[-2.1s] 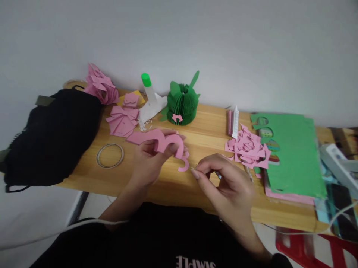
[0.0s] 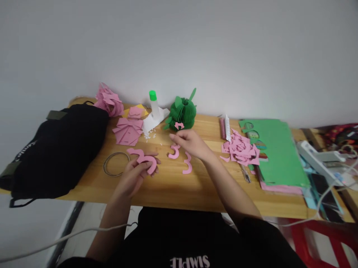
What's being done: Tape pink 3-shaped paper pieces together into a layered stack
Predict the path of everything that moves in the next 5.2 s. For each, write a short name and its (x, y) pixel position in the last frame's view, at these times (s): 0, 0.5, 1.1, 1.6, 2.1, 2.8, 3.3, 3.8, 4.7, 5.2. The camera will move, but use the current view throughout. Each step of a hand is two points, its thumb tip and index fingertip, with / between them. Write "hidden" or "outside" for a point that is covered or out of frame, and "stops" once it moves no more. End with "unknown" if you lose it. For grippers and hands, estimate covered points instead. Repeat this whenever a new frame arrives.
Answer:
pink 3-shaped paper stack: (143, 158) (198, 186) (199, 180) (160, 155) (157, 160) (193, 166) (217, 131) (220, 122) (225, 128) (239, 118)
single pink 3-shaped paper piece: (187, 162) hidden hidden (186, 163) (190, 184) (216, 170) (226, 143) (231, 134) (224, 130) (237, 121)
left hand: (155, 162)/(157, 156) (208, 202)/(207, 204) (206, 192)/(208, 187) (168, 160)/(166, 157) (165, 166)/(163, 163) (202, 175)/(200, 170) (229, 140)/(221, 138) (234, 131)/(228, 131) (229, 138)/(229, 133) (235, 146)/(242, 130)
right hand: (168, 135)/(176, 149) (203, 180)/(201, 182) (209, 166)/(203, 168) (186, 164)/(185, 158) (191, 208)/(189, 188) (225, 187)/(230, 178) (239, 156)/(235, 146) (242, 142)/(239, 142) (236, 136)/(232, 138) (244, 130)/(248, 127)

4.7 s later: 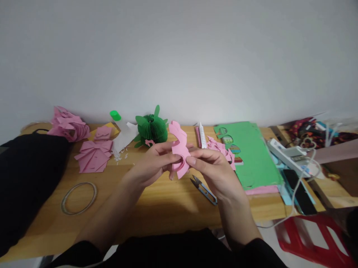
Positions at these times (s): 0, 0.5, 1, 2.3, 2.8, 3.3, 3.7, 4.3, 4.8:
pink 3-shaped paper stack: (180, 149) (186, 141) (187, 132) (181, 133) (181, 133) (180, 133) (183, 132) stops
single pink 3-shaped paper piece: (182, 149) (191, 139) (200, 130) (193, 131) (193, 131) (194, 131) (194, 131) stops
left hand: (186, 158)/(188, 152) (187, 170)/(188, 154) (186, 162)/(189, 151) (189, 167)/(190, 153) (188, 166)/(190, 153) (191, 167)/(191, 154) (191, 166)/(193, 154) (188, 167)/(188, 155) (186, 166)/(189, 155)
right hand: (186, 160)/(186, 160) (192, 153)/(195, 150) (202, 147)/(204, 144) (194, 147)/(195, 146) (193, 148)/(197, 146) (192, 148)/(195, 146) (193, 148)/(194, 146) stops

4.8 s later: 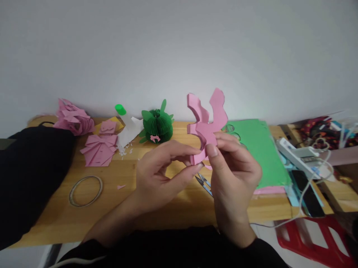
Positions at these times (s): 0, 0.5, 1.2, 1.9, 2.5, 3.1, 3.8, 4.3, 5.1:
pink 3-shaped paper stack: (198, 129) (197, 130) (199, 131) (195, 132) (193, 138) (190, 137) (197, 139) (197, 141) (197, 142)
left hand: (198, 166)/(203, 155) (201, 168)/(208, 156) (199, 164)/(207, 157) (195, 160)/(202, 155) (195, 154)/(197, 150) (196, 158)/(196, 153) (193, 160)/(201, 158) (192, 151)/(191, 136) (190, 152)/(192, 142)
right hand: (208, 147)/(211, 145) (209, 148)/(212, 145) (209, 148)/(211, 147) (207, 146)/(209, 145) (203, 145)/(202, 151) (202, 146)/(203, 149) (207, 147)/(210, 149) (207, 152)/(212, 153) (206, 154)/(211, 153)

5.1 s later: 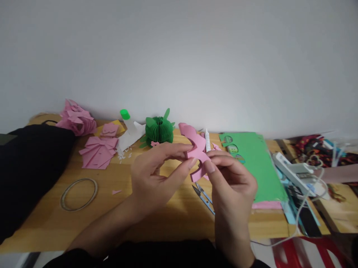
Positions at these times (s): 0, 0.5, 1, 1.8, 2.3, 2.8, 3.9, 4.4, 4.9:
pink 3-shaped paper stack: (197, 152) (198, 152) (197, 152) (199, 160) (214, 180) (213, 180) (205, 180) (203, 183) (202, 187)
left hand: (190, 160)/(193, 151) (188, 157)/(193, 152) (186, 154)/(191, 153) (189, 157)/(197, 160) (200, 178)/(220, 188) (201, 178)/(216, 185) (194, 177)/(201, 182) (203, 172)/(202, 181) (202, 175)/(199, 188)
right hand: (206, 163)/(210, 163) (206, 163)/(209, 166) (205, 162)/(208, 165) (206, 161)/(209, 149) (206, 161)/(209, 145) (206, 156)/(210, 145) (203, 155)/(203, 164) (200, 153)/(198, 166) (198, 155)/(202, 170)

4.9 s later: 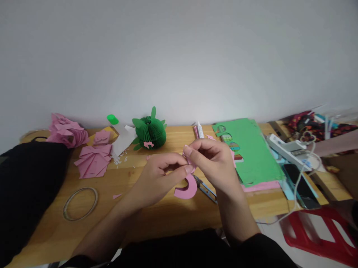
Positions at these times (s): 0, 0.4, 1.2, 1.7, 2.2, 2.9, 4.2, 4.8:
pink 3-shaped paper stack: (190, 177) (190, 163) (180, 170) (179, 183) stops
left hand: (190, 166)/(189, 179) (188, 158)/(190, 166) (169, 170)/(170, 169) (145, 176)/(148, 175) (152, 178)/(153, 177) (170, 194)/(176, 187) (148, 180)/(152, 178) (110, 189)/(113, 185)
right hand: (182, 147)/(189, 161) (190, 149)/(194, 159) (181, 178)/(191, 187) (185, 188)/(184, 189) (183, 179)/(183, 180) (182, 179)/(182, 182) (182, 177)/(182, 186) (169, 194)/(168, 201)

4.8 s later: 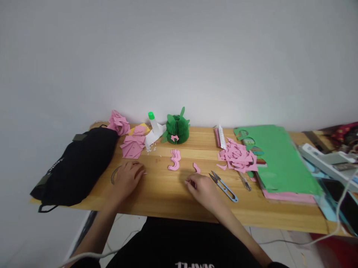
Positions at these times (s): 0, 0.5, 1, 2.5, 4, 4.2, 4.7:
left hand: (143, 169)/(144, 167) (142, 151)/(144, 149) (165, 159)/(164, 161) (175, 117)/(172, 120) (178, 129)/(170, 119) (181, 134)/(174, 119) (178, 135)/(171, 118)
right hand: (189, 182)/(187, 187) (199, 184)/(197, 189) (205, 178)/(208, 178) (202, 126)/(185, 126) (203, 133)/(191, 135) (203, 137)/(193, 139) (200, 128)/(193, 129)

